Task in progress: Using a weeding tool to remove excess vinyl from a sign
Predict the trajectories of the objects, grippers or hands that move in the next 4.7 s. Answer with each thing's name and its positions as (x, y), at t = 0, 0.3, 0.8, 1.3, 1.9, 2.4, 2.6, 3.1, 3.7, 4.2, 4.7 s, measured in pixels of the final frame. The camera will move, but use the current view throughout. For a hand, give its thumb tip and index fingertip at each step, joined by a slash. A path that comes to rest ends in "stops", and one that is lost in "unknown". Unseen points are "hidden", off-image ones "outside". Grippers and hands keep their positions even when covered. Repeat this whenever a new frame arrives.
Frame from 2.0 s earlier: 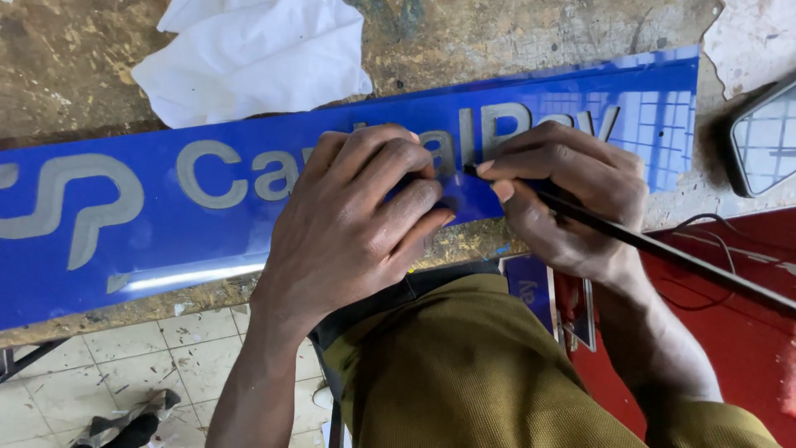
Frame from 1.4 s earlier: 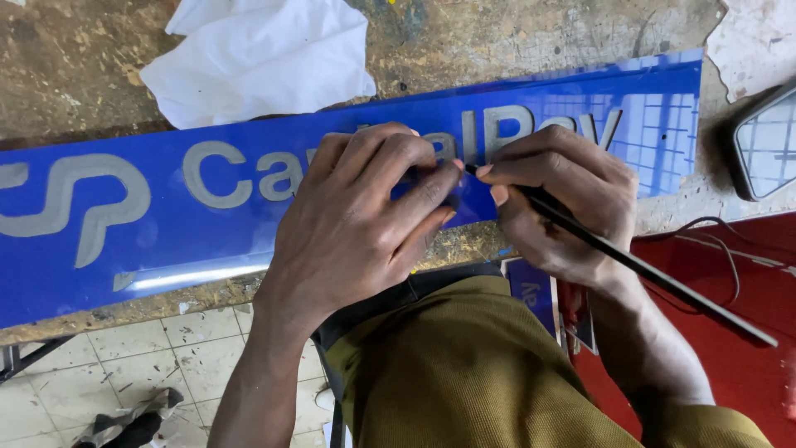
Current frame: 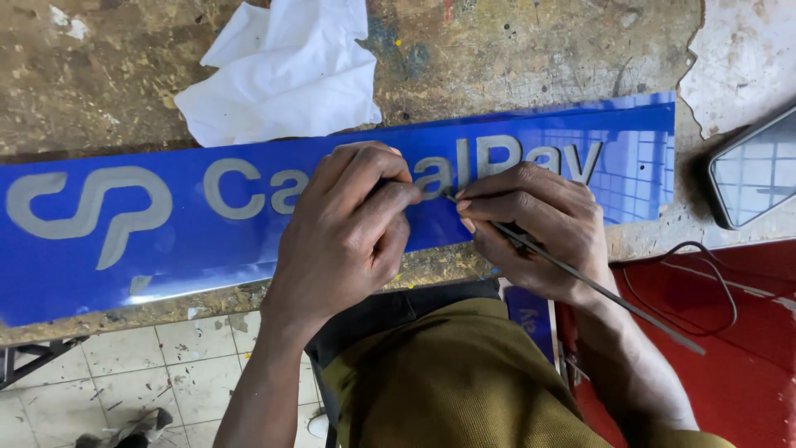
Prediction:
long thin black metal blade tool: (575, 274) (571, 275) (568, 277) (585, 274) (619, 263) outside outside (576, 238) (514, 262) (413, 265) (399, 255)
blue CapitalPay sign with grey lettering: (326, 207) (326, 207) (326, 207) (326, 207) (345, 207) (366, 200) (346, 206) (355, 206) (345, 212) (373, 215) (375, 214)
left hand: (392, 194)/(412, 192) (390, 197)/(413, 193) (397, 203)/(417, 199) (429, 213)/(432, 199) (367, 248)/(355, 202) (399, 243)/(332, 158) (391, 259)/(318, 152) (346, 241)/(278, 149) (242, 255)/(124, 220) (321, 284)/(315, 254) (316, 340)/(236, 252)
right hand: (460, 218)/(463, 215) (466, 217)/(464, 214) (461, 218)/(463, 220) (474, 213)/(483, 203) (545, 185)/(548, 170) outside outside (470, 176)/(448, 151) (387, 211)/(394, 197) (307, 225)/(304, 196) (307, 224)/(314, 191)

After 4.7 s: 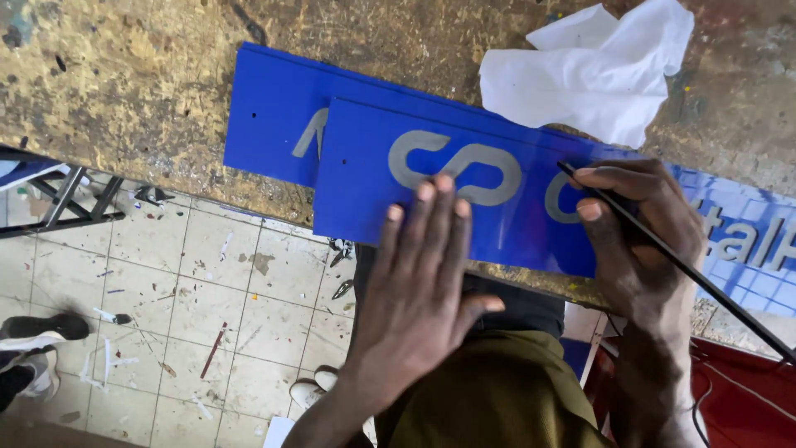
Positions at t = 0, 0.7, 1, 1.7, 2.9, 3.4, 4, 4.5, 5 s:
long thin black metal blade tool: (682, 265) (668, 259) (660, 266) (591, 207) (611, 261) (603, 253) (609, 256) (608, 232) (575, 277)
blue CapitalPay sign with grey lettering: (634, 221) (622, 204) (622, 212) (585, 207) (603, 198) (603, 198) (604, 206) (602, 205) (596, 206)
left hand: (503, 308)/(461, 202) (405, 192)/(365, 121) (430, 206)/(424, 174) (438, 224)/(410, 167) (414, 213)/(422, 202) (404, 205)/(421, 190) (401, 204)/(420, 190) (401, 204)/(417, 190) (416, 224)/(418, 192)
right hand: (584, 205)/(585, 180) (571, 198)/(570, 176) (544, 199)/(534, 176) (438, 184)/(431, 174) (485, 201)/(477, 199) (485, 201)/(476, 198) (468, 216)/(456, 203) (473, 201)/(464, 193) (429, 231)/(424, 218)

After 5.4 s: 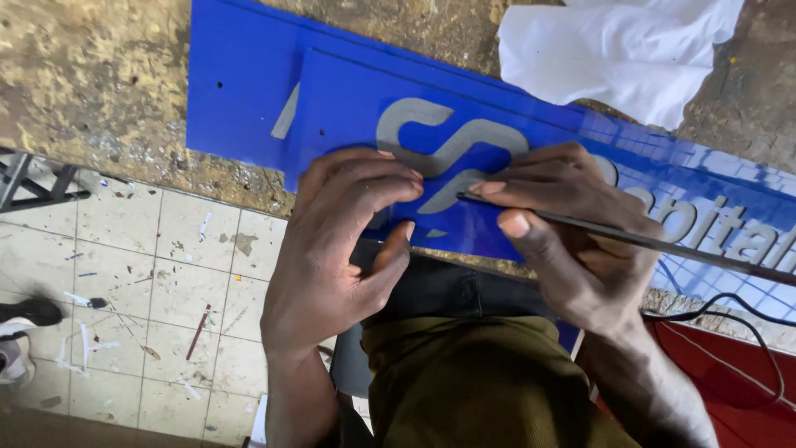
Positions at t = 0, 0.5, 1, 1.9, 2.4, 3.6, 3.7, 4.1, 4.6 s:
long thin black metal blade tool: (647, 241) (676, 253) outside (776, 301) (779, 290) outside outside outside outside
blue CapitalPay sign with grey lettering: (641, 214) (653, 198) (693, 225) (659, 216) (658, 215) (635, 224) (640, 225) (630, 226) (630, 226)
left hand: (411, 219)/(418, 193) (414, 236)/(422, 226) (469, 244)/(477, 191) (552, 218)/(552, 200) (551, 214)/(553, 204) (596, 280)/(613, 211) (610, 281)/(616, 196) (614, 252)/(599, 177) (614, 243)/(601, 173)
right hand: (503, 223)/(497, 197) (546, 225)/(535, 197) (664, 234)/(663, 199) (596, 233)/(590, 212) (595, 225)/(586, 213) (718, 230)/(720, 208) (709, 226)/(715, 206) (654, 206)/(652, 184) (641, 205)/(634, 191)

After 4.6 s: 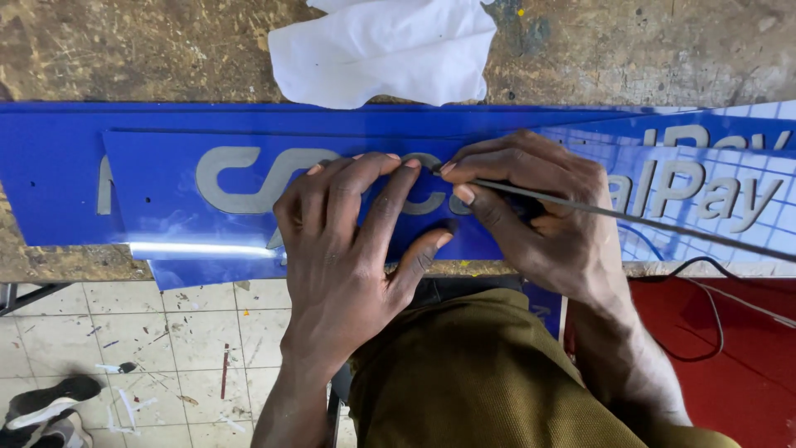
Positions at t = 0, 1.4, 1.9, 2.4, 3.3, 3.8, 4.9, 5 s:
long thin black metal blade tool: (618, 215) (634, 191) (623, 185) (616, 213) (613, 269) (628, 227) (669, 225) (674, 220)
left hand: (449, 228)/(417, 164) (450, 235)/(417, 167) (450, 233)/(419, 166) (451, 231)/(418, 165) (453, 228)/(417, 167) (452, 229)/(418, 167) (446, 220)/(446, 171) (448, 220)/(450, 166)
right hand: (455, 187)/(446, 175) (453, 184)/(444, 170) (459, 182)/(451, 171) (452, 185)/(446, 175) (454, 194)/(445, 190) (465, 191)/(456, 176) (520, 191)/(512, 172) (530, 190)/(520, 173)

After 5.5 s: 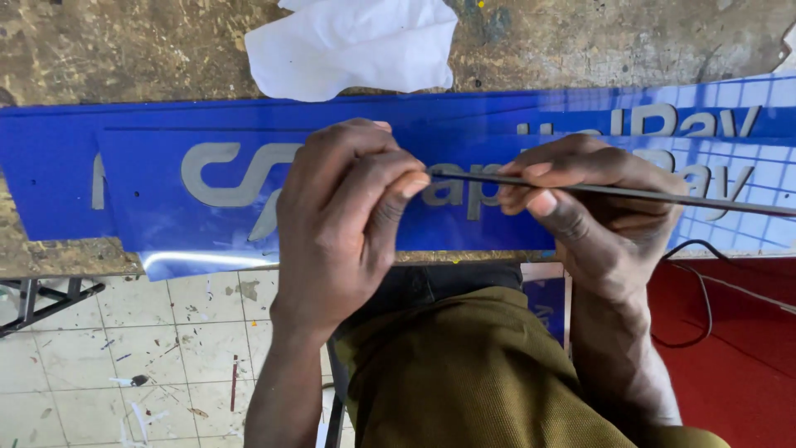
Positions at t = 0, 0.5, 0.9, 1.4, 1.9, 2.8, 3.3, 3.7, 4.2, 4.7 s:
long thin black metal blade tool: (616, 190) (612, 209) (609, 211) (599, 186) (601, 168) (613, 165) (605, 219) (608, 110) (604, 135) (616, 121)
left hand: (417, 175)/(417, 171) (419, 193)/(407, 172) (428, 210)/(426, 185) (433, 210)/(416, 179) (430, 207)/(412, 180) (427, 205)/(426, 170) (429, 203)/(420, 168) (430, 204)/(419, 169) (430, 203)/(419, 170) (421, 211)/(447, 180)
right hand: (530, 200)/(536, 176) (511, 181)/(508, 174) (500, 186)/(495, 174) (486, 164)/(481, 169) (485, 160)/(480, 162) (492, 155)/(486, 142) (467, 195)/(457, 184) (484, 153)/(468, 159) (477, 162)/(463, 162) (508, 149)/(494, 139)

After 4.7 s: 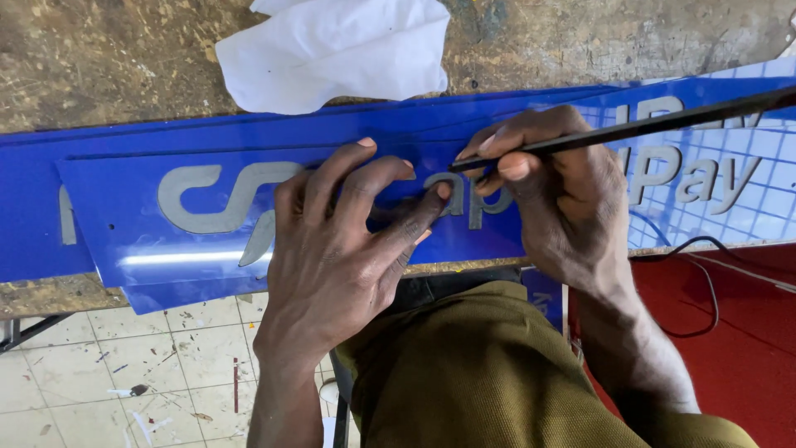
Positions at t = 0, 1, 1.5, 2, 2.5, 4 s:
long thin black metal blade tool: (628, 129) (625, 268) (613, 278) (620, 219) (626, 213) (636, 198)
left hand: (421, 224)/(447, 193) (434, 234)/(429, 220) (430, 233)/(430, 215) (434, 230)/(432, 206) stops
right hand: (513, 162)/(495, 148) (484, 218)/(475, 226) (473, 219)/(478, 229) (492, 219)/(472, 223) (484, 224)/(468, 218) (486, 228)/(479, 218)

